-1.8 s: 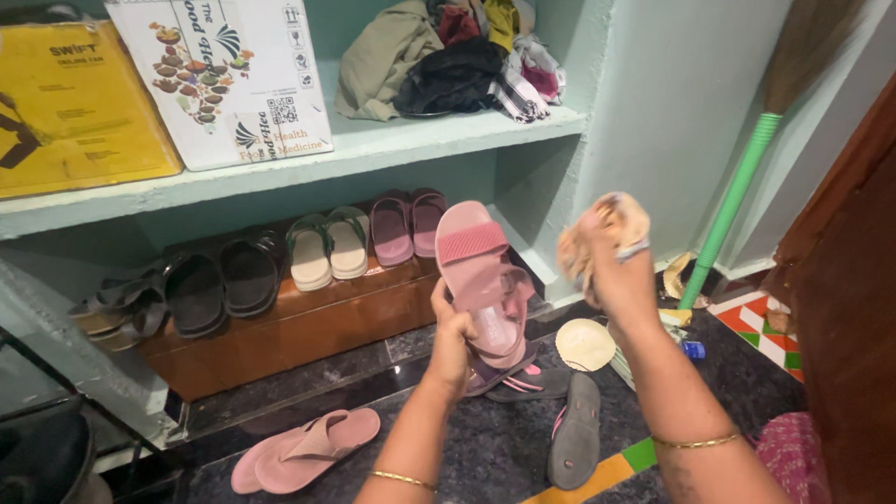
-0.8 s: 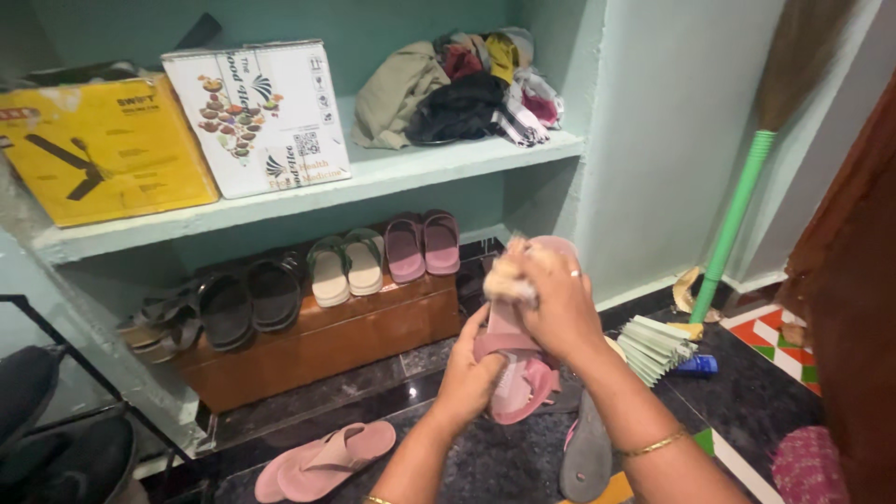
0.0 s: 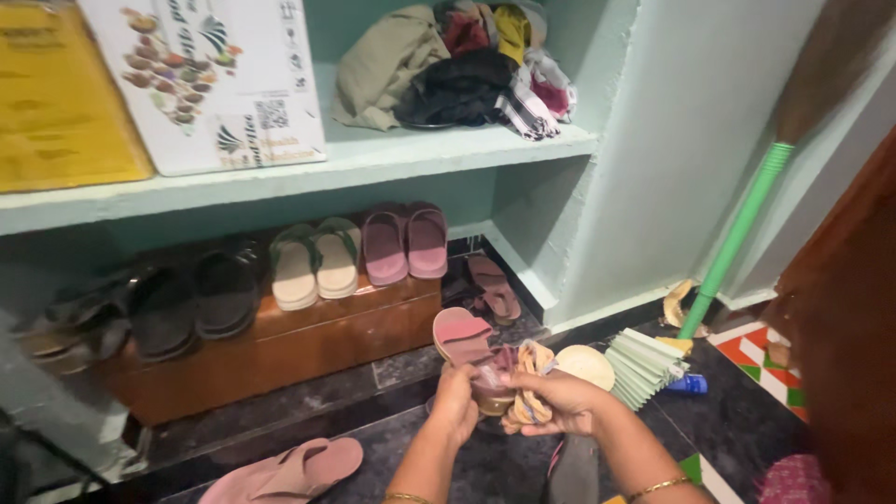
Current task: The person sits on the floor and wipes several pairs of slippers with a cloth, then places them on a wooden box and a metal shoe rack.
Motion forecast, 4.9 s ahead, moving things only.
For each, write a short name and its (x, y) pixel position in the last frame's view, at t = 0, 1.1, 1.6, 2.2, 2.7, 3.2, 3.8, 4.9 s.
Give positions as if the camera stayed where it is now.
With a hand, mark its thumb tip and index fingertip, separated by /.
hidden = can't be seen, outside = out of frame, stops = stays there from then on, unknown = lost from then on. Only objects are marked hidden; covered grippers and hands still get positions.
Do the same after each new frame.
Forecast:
peach patterned cloth: (531, 381) (508, 337) (492, 380) (532, 401) (601, 411) (573, 321) (508, 279) (528, 332)
pink strappy sandal: (472, 356) (465, 298) stops
grey flip-flop with pink straps: (573, 473) (573, 473) (573, 473) (573, 473) (559, 442) (514, 314) (461, 306) (493, 371)
left hand: (477, 372)/(473, 348) (471, 362)/(460, 349) (477, 391)/(469, 376) (483, 401)/(468, 386) (501, 406)/(490, 397) (465, 329)/(459, 326) (423, 278)/(423, 286) (437, 271)/(437, 280)
right hand: (508, 379)/(505, 392) (492, 333)/(495, 330) (489, 392)/(498, 369) (521, 409)/(543, 392) (568, 406)/(605, 408) (565, 316)/(576, 310) (512, 292)/(531, 271) (540, 332)/(529, 306)

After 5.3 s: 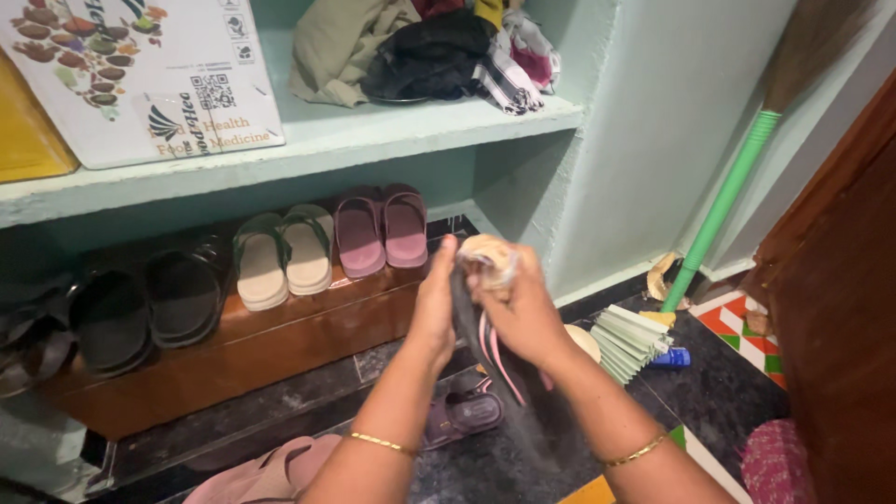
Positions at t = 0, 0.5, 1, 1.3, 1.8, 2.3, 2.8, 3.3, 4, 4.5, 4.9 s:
peach patterned cloth: (489, 260) (529, 237) (468, 354) (542, 263) (572, 247) (491, 321) (544, 324) (597, 279) (570, 293) (532, 293) (518, 301)
pink strappy sandal: (445, 283) (445, 283) (445, 283) (445, 283) (445, 283) (445, 283) (445, 283) (445, 283) (447, 294) (431, 299) (431, 296)
grey flip-flop with pink straps: (501, 361) (507, 351) (413, 278) (429, 284) (534, 385) (416, 269) (468, 252) (551, 241) (525, 258) (500, 264) (491, 268)
left hand: (448, 253)/(479, 265) (467, 286)/(526, 307) (358, 251)/(414, 240) (391, 254)/(443, 263) (492, 309)/(562, 338) (366, 254)/(411, 238) (443, 262)/(471, 278) (497, 329)/(487, 298) (498, 306)/(500, 295) (482, 303)/(470, 283) (481, 305)/(461, 284)
right hand: (479, 285)/(491, 251) (517, 250)/(518, 230) (485, 370)/(465, 339) (539, 281)/(534, 251) (658, 227)/(572, 226) (485, 327)/(493, 279) (529, 331)/(528, 302) (587, 282)/(594, 269) (561, 290)/(565, 281) (523, 289)/(530, 288) (507, 297)/(518, 295)

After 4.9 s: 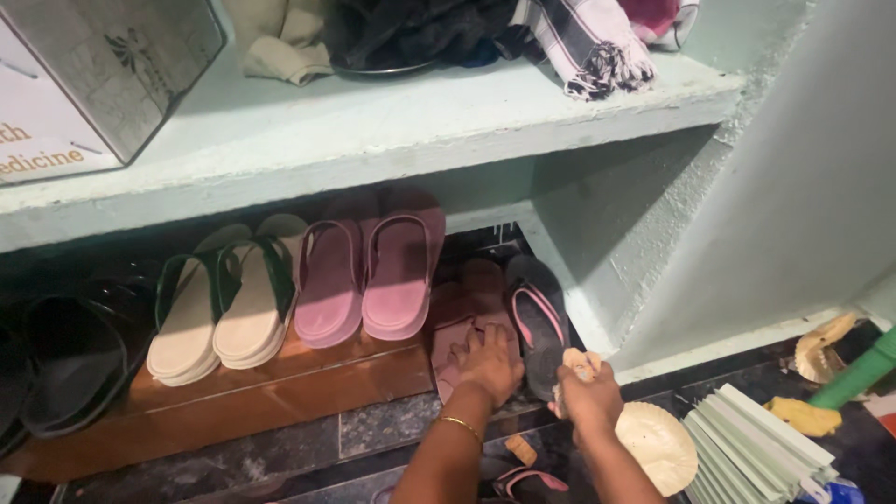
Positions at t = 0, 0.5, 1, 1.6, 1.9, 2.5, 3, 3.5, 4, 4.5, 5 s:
peach patterned cloth: (577, 375) (581, 364) (577, 359) (599, 342) (602, 349) (585, 351) (567, 360) (604, 363) (551, 394) (578, 432) (605, 456)
pink strappy sandal: (489, 298) (483, 299) (488, 298) (504, 309) (496, 318) stops
grey flip-flop with pink straps: (539, 325) (533, 319) (537, 311) (549, 289) (547, 300) (534, 318) (523, 307) stops
left hand: (521, 367)/(499, 328) (520, 368)/(497, 331) (522, 371)/(501, 331) (539, 382)/(527, 348) (492, 400)/(484, 348) (515, 389)/(482, 343) (489, 373)/(469, 354) (480, 393)/(453, 362) (458, 489)/(425, 428) outside/(463, 485) (538, 486)/(525, 446)
right hand: (560, 368)/(579, 362) (563, 360)/(582, 347) (561, 351)/(579, 352) (576, 336)/(607, 324) (581, 345)/(607, 330) (568, 345)/(593, 335) (549, 352)/(575, 340) (593, 352)/(626, 356) (533, 399)/(589, 375) (562, 440)/(592, 395) (594, 462)/(604, 420)

